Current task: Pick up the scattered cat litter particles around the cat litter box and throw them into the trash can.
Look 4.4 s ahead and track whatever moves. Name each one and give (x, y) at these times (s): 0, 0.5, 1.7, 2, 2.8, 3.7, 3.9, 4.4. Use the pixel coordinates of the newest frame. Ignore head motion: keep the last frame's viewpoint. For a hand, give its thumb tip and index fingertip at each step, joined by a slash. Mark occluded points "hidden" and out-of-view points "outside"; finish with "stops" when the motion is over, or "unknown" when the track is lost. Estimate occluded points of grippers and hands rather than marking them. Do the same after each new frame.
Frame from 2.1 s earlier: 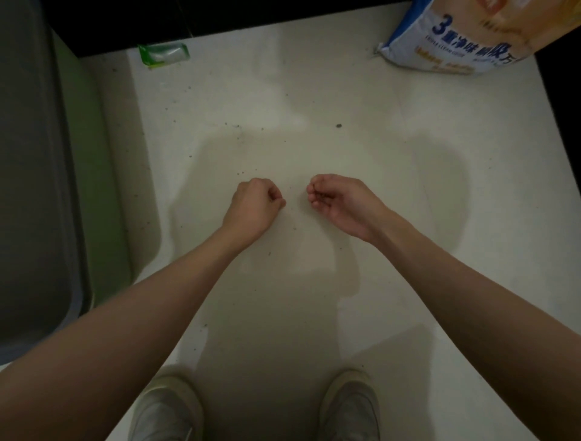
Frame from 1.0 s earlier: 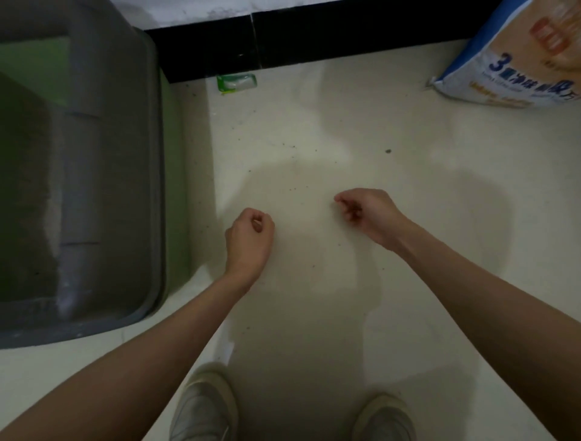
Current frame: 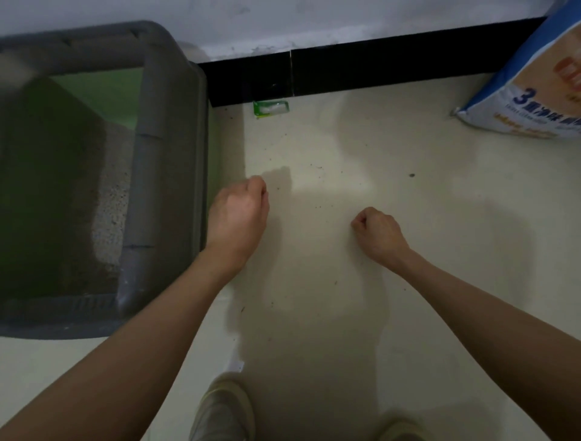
left hand: (261, 193)/(256, 195) (221, 162)/(218, 167) (282, 195)/(283, 201) (283, 203)/(282, 199) (280, 188)/(280, 190) (281, 182)/(289, 174) (278, 179)/(292, 176) (262, 175)/(263, 176)
right hand: (358, 218)/(359, 221) (322, 204)/(320, 211) (329, 182)/(324, 195) (351, 162)/(349, 172) (379, 147)/(375, 139) (411, 120)/(414, 114) (436, 120)/(428, 121) (440, 121)/(433, 124)

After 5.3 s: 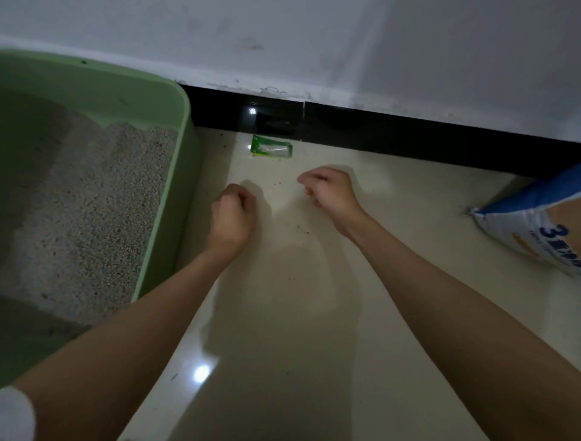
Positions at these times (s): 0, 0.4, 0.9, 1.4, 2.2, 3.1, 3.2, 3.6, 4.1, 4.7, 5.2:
left hand: (245, 195)/(247, 196) (259, 200)/(255, 203) (247, 206)/(247, 213) (218, 242)/(227, 243) (219, 258)/(215, 224) (208, 292)/(194, 254) (206, 296)/(196, 258) (202, 305)/(198, 263) (190, 316)/(195, 307) (192, 275)/(201, 271) (212, 294)/(207, 300)
right hand: (303, 180)/(296, 183) (284, 178)/(282, 177) (297, 173)/(290, 176) (280, 179)/(277, 181) (274, 209)/(275, 222) (218, 219)/(215, 218) (217, 216)/(214, 213) (246, 268)/(235, 262) (225, 226)/(224, 224) (229, 228)/(224, 227) (231, 237)/(231, 239)

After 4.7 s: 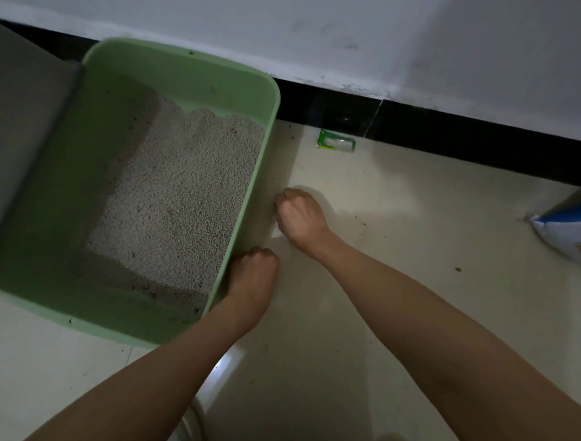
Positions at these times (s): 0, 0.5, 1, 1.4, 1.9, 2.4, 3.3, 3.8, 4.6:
left hand: (259, 251)/(264, 249) (281, 268)/(281, 272) (236, 250)/(247, 264) (192, 259)/(205, 271) (180, 254)/(195, 265) (183, 257)/(196, 268) (173, 245)/(187, 255) (197, 243)/(213, 253) (343, 253)/(340, 245)
right hand: (292, 213)/(286, 212) (302, 219)/(306, 219) (291, 245)/(281, 249) (258, 267)/(258, 262) (255, 261)/(260, 259) (259, 256)/(255, 266) (250, 270)/(249, 262) (269, 253)/(263, 254) (430, 274)/(424, 274)

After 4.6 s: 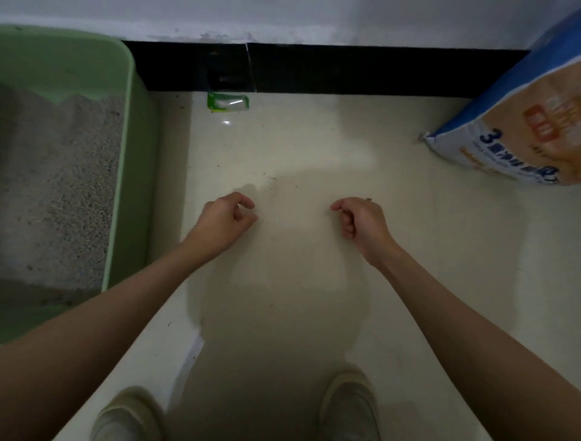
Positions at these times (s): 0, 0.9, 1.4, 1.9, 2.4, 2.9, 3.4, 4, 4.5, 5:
left hand: (255, 210)/(252, 204) (239, 199)/(239, 201) (258, 218)/(257, 219) (269, 214)/(267, 215) (269, 213)/(270, 214) (249, 218)/(254, 219) (266, 231)/(263, 229) (266, 236)/(262, 230) (271, 231)/(269, 232) (227, 195)/(220, 195)
right hand: (342, 210)/(333, 211) (302, 183)/(304, 179) (303, 179)/(301, 185) (328, 197)/(322, 206) (314, 197)/(316, 201) (289, 215)/(285, 219) (277, 221)/(276, 211) (288, 218)/(286, 216) (281, 217)/(280, 213) (278, 190)/(283, 198)

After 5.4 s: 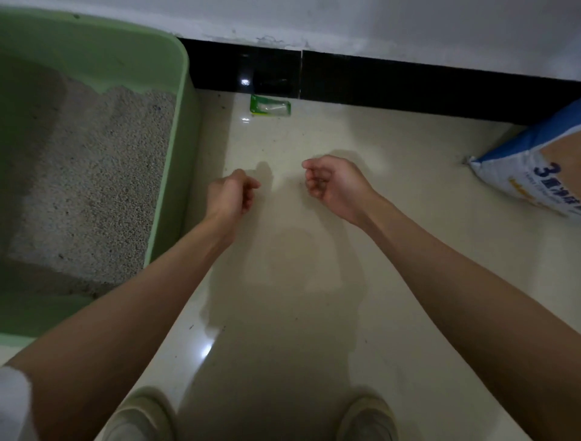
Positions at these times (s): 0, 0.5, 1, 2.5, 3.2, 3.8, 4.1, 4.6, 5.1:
bunch of grey cat litter particles: (320, 182) hidden hidden (331, 255) (355, 276) hidden hidden hidden hidden
left hand: (245, 181)/(259, 187) (254, 170)/(251, 168) (256, 168)/(257, 171) (219, 202)/(216, 202) (240, 185)/(247, 186) (243, 185)/(236, 184) (243, 183)/(238, 182) (242, 186)/(245, 187) (250, 273)/(248, 279)
right hand: (308, 169)/(303, 169) (277, 139)/(276, 132) (284, 135)/(280, 138) (317, 232)/(315, 250) (341, 253)/(336, 270) (325, 299)/(329, 294) (324, 296)/(328, 298) (310, 298)/(312, 298) (296, 306)/(295, 315)

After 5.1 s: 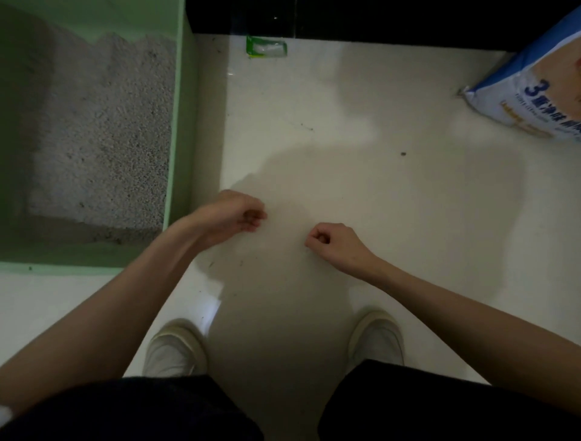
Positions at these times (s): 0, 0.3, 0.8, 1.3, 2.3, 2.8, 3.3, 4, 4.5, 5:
bunch of grey cat litter particles: hidden hidden hidden hidden hidden (227, 213) (162, 161) (129, 163) (42, 45) hidden
bunch of grey cat litter particles: hidden hidden hidden hidden hidden hidden hidden hidden (202, 104) outside
left hand: (262, 208)/(262, 210) (240, 250)/(240, 259) (240, 269)/(231, 259) (243, 259)/(242, 260) (251, 248)/(249, 251) (234, 197)/(240, 191) (169, 124)/(183, 130) (113, 124)/(143, 127) outside unknown
right hand: (306, 236)/(306, 244) (306, 244)/(308, 252) (303, 250)/(312, 239) (300, 244)/(303, 244) (304, 229)/(306, 231) (273, 159)/(268, 164) (230, 112)/(227, 105) (258, 103)/(257, 98) (203, 46)/(153, 68) outside

